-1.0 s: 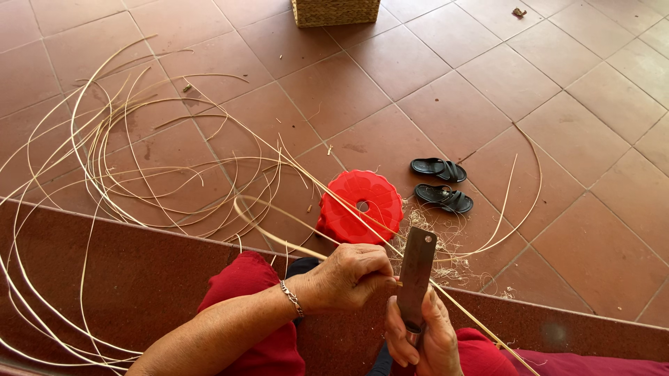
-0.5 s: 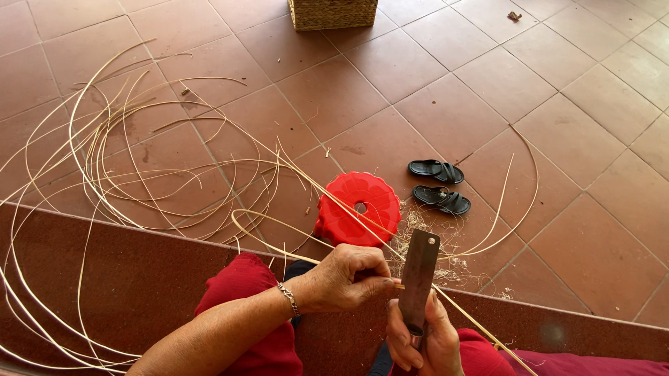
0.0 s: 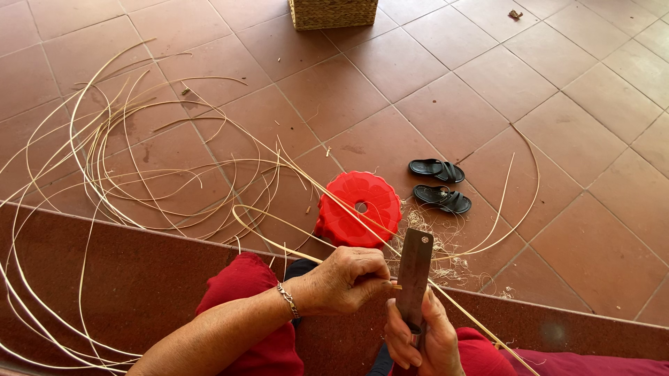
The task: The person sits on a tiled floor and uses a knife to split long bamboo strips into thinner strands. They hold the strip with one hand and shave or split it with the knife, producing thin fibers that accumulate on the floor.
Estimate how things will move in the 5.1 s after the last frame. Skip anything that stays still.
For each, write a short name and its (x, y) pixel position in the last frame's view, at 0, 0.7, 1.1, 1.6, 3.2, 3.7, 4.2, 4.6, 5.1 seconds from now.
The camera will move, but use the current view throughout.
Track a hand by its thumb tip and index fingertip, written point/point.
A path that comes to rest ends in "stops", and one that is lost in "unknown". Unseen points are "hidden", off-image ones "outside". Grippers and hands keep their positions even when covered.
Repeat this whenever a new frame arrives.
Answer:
cleaver knife with wooden handle: (413, 284) (423, 276) (392, 265) (390, 261) hidden hidden (542, 340) (498, 267) (468, 221)
long bamboo strip: (295, 253) (298, 230) (295, 230) (295, 223) (261, 270) (266, 271) (285, 272) (296, 268) (308, 239)
left hand: (388, 288)/(379, 282) (384, 267)/(371, 258) (381, 274)/(366, 269) (364, 262)/(359, 262) unknown
right hand: (434, 289)/(396, 281) (442, 280)/(398, 293) (412, 272)/(382, 273) (411, 260)/(378, 261) (417, 320)/(411, 325) (426, 335)/(421, 337) (443, 333)/(438, 334) (466, 263)/(456, 265) (449, 216)/(442, 222)

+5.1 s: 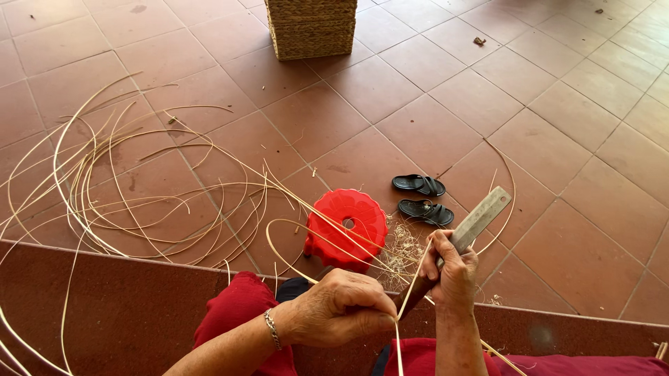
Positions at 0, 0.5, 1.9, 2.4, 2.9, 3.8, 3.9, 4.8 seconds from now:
cleaver knife with wooden handle: (460, 240) (482, 251) (428, 231) (432, 235) (457, 259) (428, 247) (425, 240) (421, 209)
long bamboo strip: (295, 270) (283, 254) (363, 243) (331, 188) (324, 228) (392, 245) (392, 241) (375, 217)
left hand: (389, 327)/(388, 321) (368, 271)/(367, 272) (357, 251)/(357, 251) (327, 194)/(329, 188) (342, 209)/(345, 203) (385, 245)/(385, 243) (384, 244)/(384, 243) (364, 226)/(362, 227)
right hand: (440, 236)/(433, 242) (492, 235)/(458, 222) (424, 222)/(403, 219) (415, 223)/(406, 217) (439, 246)/(426, 239) (414, 238)/(411, 241) (411, 231)/(409, 234) (403, 204)/(399, 209)

